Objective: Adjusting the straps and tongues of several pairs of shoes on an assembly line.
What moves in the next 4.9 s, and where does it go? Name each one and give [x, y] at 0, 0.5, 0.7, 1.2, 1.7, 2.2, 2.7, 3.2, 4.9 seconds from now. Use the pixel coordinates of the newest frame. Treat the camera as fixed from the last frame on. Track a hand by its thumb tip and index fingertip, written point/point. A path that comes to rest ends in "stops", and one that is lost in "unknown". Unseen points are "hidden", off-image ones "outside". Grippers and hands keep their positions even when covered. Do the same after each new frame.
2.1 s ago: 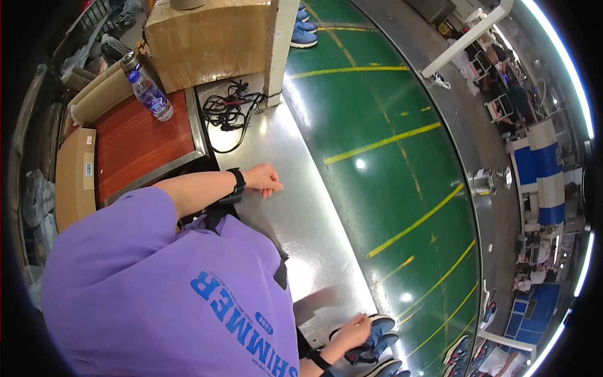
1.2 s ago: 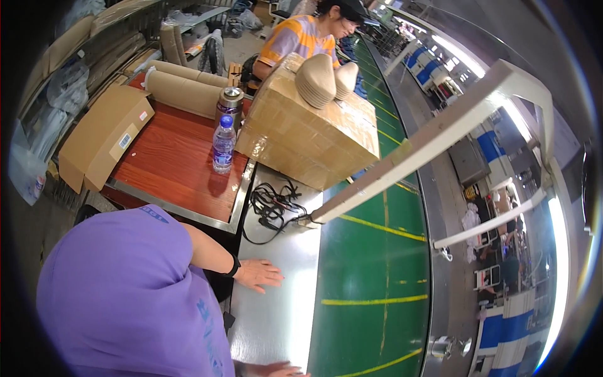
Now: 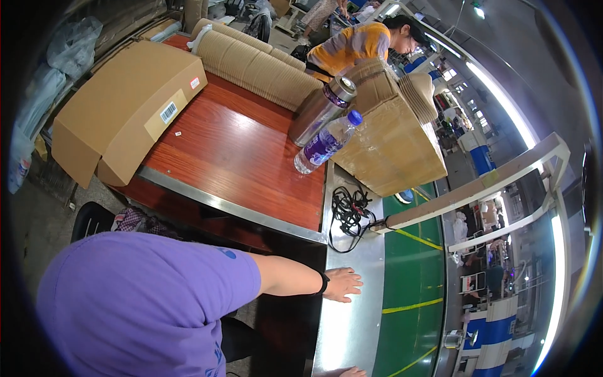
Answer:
left hand: [348, 302]/[359, 292] [349, 303]/[358, 294] [345, 302]/[354, 292] [350, 293]/[358, 285] [246, 327]/[251, 329] [191, 321]/[192, 320] [292, 343]/[292, 342] [333, 340]/[334, 339] [267, 304]/[267, 302]
right hand: [353, 366]/[360, 370] [344, 368]/[350, 373] [344, 371]/[352, 375] [347, 366]/[357, 370] [343, 364]/[354, 368] [341, 364]/[354, 370] [322, 364]/[332, 372] [318, 362]/[334, 369] [341, 364]/[351, 365]

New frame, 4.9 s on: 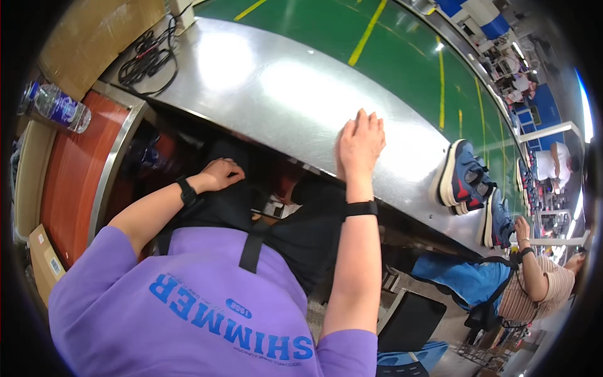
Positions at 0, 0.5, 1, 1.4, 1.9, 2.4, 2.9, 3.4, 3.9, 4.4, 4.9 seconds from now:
blue sneaker with strap: outside outside outside outside outside outside outside outside [243, 6] [279, 48] [268, 50]
left hand: [239, 178]/[240, 176] [291, 151]/[304, 137] [306, 71]/[314, 66] [320, 76]/[324, 75] [325, 85]/[327, 86] [324, 53]/[328, 57] [316, 58]/[320, 59] outside [248, 14]/[238, 11] [287, 107]/[282, 99] [279, 73]/[285, 57]
right hand: [351, 123]/[362, 113] [341, 117]/[356, 106] [340, 124]/[354, 113] [352, 127]/[362, 113] [349, 124]/[359, 110] [345, 53]/[335, 51] [329, 60]/[321, 58] [323, 56]/[315, 52] [318, 54]/[311, 50] [325, 49]/[316, 46] [248, 108]/[264, 89]

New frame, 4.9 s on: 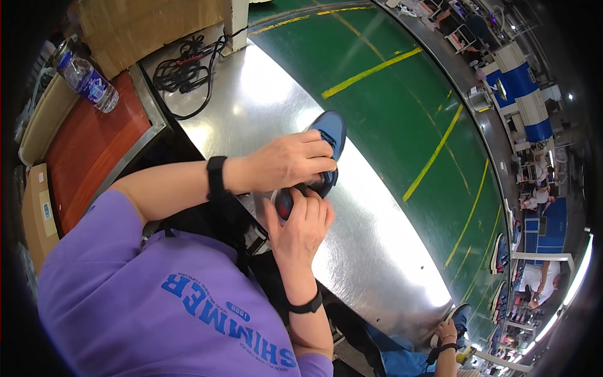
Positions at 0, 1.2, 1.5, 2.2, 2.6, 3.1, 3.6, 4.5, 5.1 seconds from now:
blue sneaker with strap: [316, 160] [286, 184] [289, 185] [289, 185] [289, 184] [294, 184] [287, 183] [385, 250] [386, 267]
blue sneaker with strap: outside outside outside outside outside outside outside outside [245, 16]
left hand: [316, 179]/[330, 166] [266, 197]/[297, 153] [270, 197]/[302, 157] [264, 195]/[294, 153] [270, 196]/[294, 152] [282, 196]/[297, 197] [284, 197]/[303, 174] [295, 139]/[307, 115] [267, 51]/[273, 36]
right hand: [271, 200]/[294, 189] [303, 197]/[294, 220] [347, 181]/[341, 203] [312, 204]/[306, 225] [300, 203]/[289, 218] [237, 231]/[263, 213] [240, 232]/[266, 219] [356, 281]/[377, 278] [317, 245]/[335, 237]

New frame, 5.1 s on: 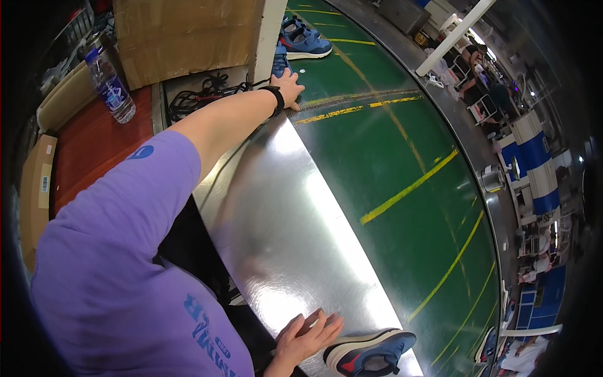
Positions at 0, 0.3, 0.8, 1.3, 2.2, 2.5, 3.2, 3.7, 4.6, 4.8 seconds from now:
blue sneaker with strap: [280, 62] [292, 67] [327, 110] [321, 139] [301, 270] [295, 266] [281, 282] [274, 284] [257, 264] [253, 259]
left hand: [294, 106]/[304, 90] [316, 99]/[317, 95] [355, 133]/[367, 125] [314, 150]/[312, 137] [301, 290]/[316, 286] [290, 294]/[298, 289] [265, 288]/[242, 296] [283, 282]/[262, 291] [257, 265]/[234, 278] [246, 261]/[223, 265]
right hand: [302, 319]/[321, 316] [298, 320]/[319, 315] [297, 315]/[317, 310] [296, 312]/[317, 307] [248, 282]/[273, 282] [253, 282]/[269, 282] [236, 307]/[246, 316] [241, 310]/[251, 320] [222, 293]/[235, 311] [214, 280]/[225, 295]

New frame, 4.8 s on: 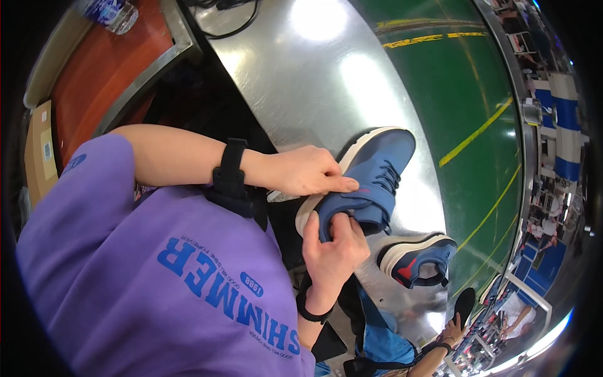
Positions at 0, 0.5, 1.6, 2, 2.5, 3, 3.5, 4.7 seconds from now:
blue sneaker with strap: [363, 186] [365, 177] [421, 252] [431, 275] [422, 275] stops
blue sneaker with strap: outside outside outside outside outside outside [385, 56] [334, 147]
blue sneaker with strap: outside outside outside outside outside outside outside [286, 39]
left hand: [353, 188]/[320, 192] [347, 203]/[375, 188] [324, 165]/[339, 163] [320, 117]/[338, 112] outside outside [312, 82]/[319, 51] [270, 193]/[271, 186]
right hand: [315, 213]/[329, 227] [304, 200]/[319, 204] [397, 268]/[398, 276] [414, 286]/[422, 290] [357, 201]/[382, 197] [353, 192]/[380, 188] [356, 186]/[383, 181] [329, 180]/[312, 195]

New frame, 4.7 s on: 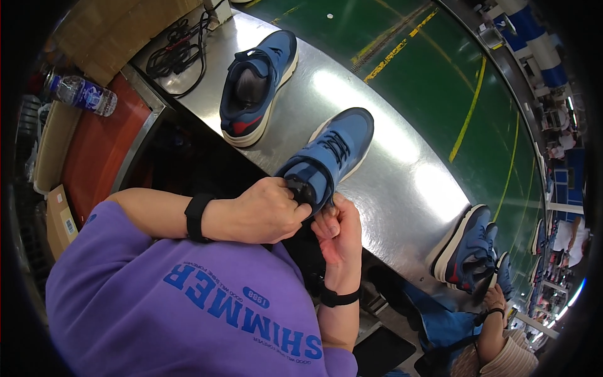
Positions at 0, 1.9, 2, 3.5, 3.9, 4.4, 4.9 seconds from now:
blue sneaker with strap: [328, 158] [330, 160] [328, 159] [396, 180] [392, 172] stops
blue sneaker with strap: [257, 87] [257, 87] [257, 87] [250, 79] [294, 115] [298, 110] [296, 130]
left hand: [294, 221]/[292, 214] [317, 180]/[337, 172] [318, 179]/[337, 172] [246, 138]/[246, 105] [299, 194]/[307, 167] [309, 141]/[312, 132] [276, 114]/[277, 108]
right hand: [339, 191]/[329, 208] [274, 211]/[326, 191] [276, 210]/[325, 191] [370, 205]/[395, 202] [299, 201]/[341, 172] [273, 161]/[288, 148] [274, 171]/[293, 169]

